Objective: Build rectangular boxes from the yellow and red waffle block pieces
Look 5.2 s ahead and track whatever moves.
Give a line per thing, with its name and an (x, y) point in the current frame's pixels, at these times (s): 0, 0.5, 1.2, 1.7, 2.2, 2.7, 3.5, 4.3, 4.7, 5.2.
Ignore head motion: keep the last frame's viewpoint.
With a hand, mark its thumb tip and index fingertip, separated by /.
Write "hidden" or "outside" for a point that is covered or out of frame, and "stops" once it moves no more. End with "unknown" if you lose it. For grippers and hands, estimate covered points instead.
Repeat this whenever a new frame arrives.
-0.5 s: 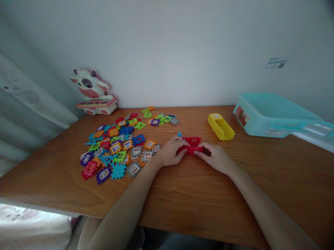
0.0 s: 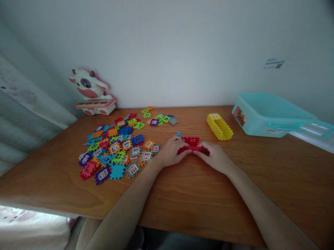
left hand: (191, 153)/(190, 149) (190, 152)/(190, 150) (190, 153)/(192, 151) (191, 154)/(190, 152) (192, 155)/(191, 152) (192, 155)/(190, 143) (188, 155)/(185, 138) (195, 150)/(183, 131) (195, 151)/(182, 128) (194, 152)/(179, 126)
right hand: (193, 151)/(196, 153) (194, 151)/(196, 153) (195, 154)/(195, 154) (200, 154)/(197, 155) (203, 154)/(196, 153) (197, 155)/(199, 155) (197, 153)/(198, 138) (197, 145)/(198, 137) stops

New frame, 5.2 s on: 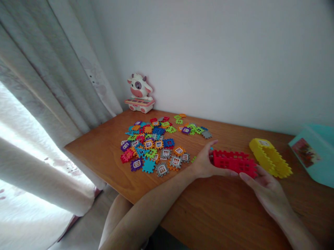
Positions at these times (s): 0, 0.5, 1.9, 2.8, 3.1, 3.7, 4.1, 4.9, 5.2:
red waffle block box: (233, 163) (233, 166) (237, 164) (235, 164) (235, 164) (234, 165) (236, 163) (226, 176) (225, 177)
red square window piece: hidden hidden hidden hidden (172, 147) (181, 147) (189, 147) (201, 145) (205, 146)
long blue waffle piece: (169, 143) (169, 143) (169, 143) (173, 140) (178, 140) (184, 140) stops
green square waffle piece: (194, 160) (194, 160) (195, 149) (207, 149) stops
left hand: (237, 177)/(217, 142) (235, 177)/(222, 148) (195, 155)/(194, 154) (197, 156)/(186, 145) (191, 149)/(190, 145) (177, 146)/(176, 139) (190, 147)/(188, 142) (200, 137)/(208, 140) (202, 137)/(205, 142)
right hand: (238, 170)/(239, 163) (236, 177)/(240, 163) (237, 171)/(247, 164) (235, 172)/(244, 165) (235, 173)/(244, 165) (234, 172)/(242, 164) (235, 170)/(244, 163) (230, 185)/(232, 172) (237, 177)/(236, 165)

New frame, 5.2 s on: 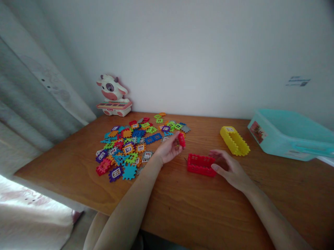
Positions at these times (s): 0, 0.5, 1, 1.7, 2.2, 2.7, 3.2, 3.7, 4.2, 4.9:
red square window piece: (182, 140) (195, 148) (204, 154) (196, 157) (194, 160) (193, 158) (194, 158) hidden hidden hidden
left hand: (179, 133)/(181, 137) (194, 139)/(195, 148) (198, 156)/(205, 154) (191, 146)/(190, 153) (193, 154)/(192, 155) (195, 158)/(193, 157) (195, 165)/(194, 160) (199, 169)/(199, 150) (198, 152)/(196, 156) (199, 152)/(197, 155)
right hand: (211, 163)/(210, 153) (213, 156)/(211, 152) (207, 161)/(207, 146) (203, 167)/(199, 155) (201, 167)/(195, 155) (200, 165)/(196, 156) (200, 166)/(196, 157) (198, 171)/(202, 150) (198, 169)/(201, 151) (200, 171)/(202, 153)

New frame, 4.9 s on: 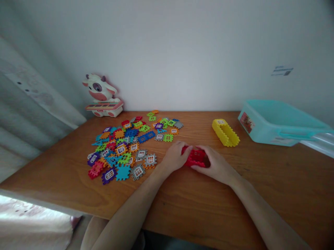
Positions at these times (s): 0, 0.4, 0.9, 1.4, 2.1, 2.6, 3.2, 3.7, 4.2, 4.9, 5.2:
red waffle block box: (196, 157) (189, 146) (184, 137) (190, 143) (195, 151) stops
stack of red waffle pieces: (96, 169) (96, 169) (96, 169) (96, 169) (96, 169) (96, 169) (92, 171) (90, 172) (79, 176) (130, 152) (143, 147)
left hand: (191, 147)/(190, 149) (190, 157)/(185, 143) (185, 138)/(182, 137) (189, 145)/(185, 138) (194, 162)/(192, 146) (156, 164)/(155, 149) (96, 172)/(93, 164) (92, 176)/(88, 168) (78, 182)/(78, 171) (128, 162)/(126, 148) (120, 144)/(117, 140)
right hand: (192, 165)/(194, 147) (196, 156)/(207, 135) (197, 155)/(202, 138) (195, 157)/(197, 143) (197, 159)/(196, 153) unknown

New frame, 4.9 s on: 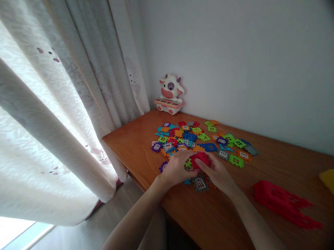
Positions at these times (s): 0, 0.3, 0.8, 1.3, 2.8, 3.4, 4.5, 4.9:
stack of red waffle pieces: (201, 161) (215, 162) (217, 162) (219, 165) (223, 161) (224, 161) (289, 174) (304, 185)
small red waffle piece: (172, 142) (173, 142) (175, 142) (211, 158) hidden hidden hidden hidden
red square waffle piece: (179, 133) (179, 133) (179, 133) (179, 133) hidden (180, 128) (264, 156) (257, 172)
red triangular waffle piece: hidden hidden hidden hidden hidden hidden (258, 166) (279, 174)
left hand: (198, 171)/(198, 155) (187, 147)/(184, 141) (176, 145)/(173, 142) (210, 164)/(212, 154) (175, 137)/(180, 131) (175, 129)/(176, 131) (249, 154)/(241, 159) (243, 170)/(241, 171)
right hand: (199, 159)/(197, 156) (210, 157)/(209, 155) (211, 156)/(211, 155) (221, 152)/(215, 154) (219, 156)/(223, 154) (220, 155)/(223, 154) (272, 169)/(266, 167) (292, 177)/(293, 175)

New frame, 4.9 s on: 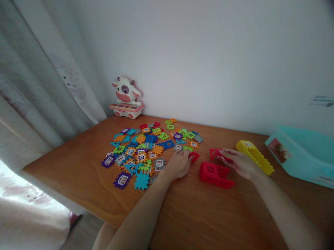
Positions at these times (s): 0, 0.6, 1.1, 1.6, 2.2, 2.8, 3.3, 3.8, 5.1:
stack of red waffle pieces: (225, 156) (218, 148) (195, 155) (192, 163) (192, 171) (192, 171) (192, 171) (192, 171) hidden
red square waffle piece: (194, 157) (193, 144) (187, 154) hidden hidden hidden hidden hidden hidden
left hand: (191, 157)/(190, 159) (192, 144)/(191, 151) (175, 138)/(178, 138) (154, 152)/(148, 145) (136, 147)/(135, 144) (133, 144)/(133, 142) (133, 145)/(132, 143) (148, 154)/(147, 151) (148, 136)/(148, 133)
right hand: (220, 152)/(220, 151) (210, 145)/(208, 144) (191, 152)/(198, 138) (194, 171)/(184, 160) (166, 162)/(164, 158) (145, 160)/(144, 158) (145, 158)/(144, 158) (196, 148)/(196, 152) (155, 129)/(157, 124)

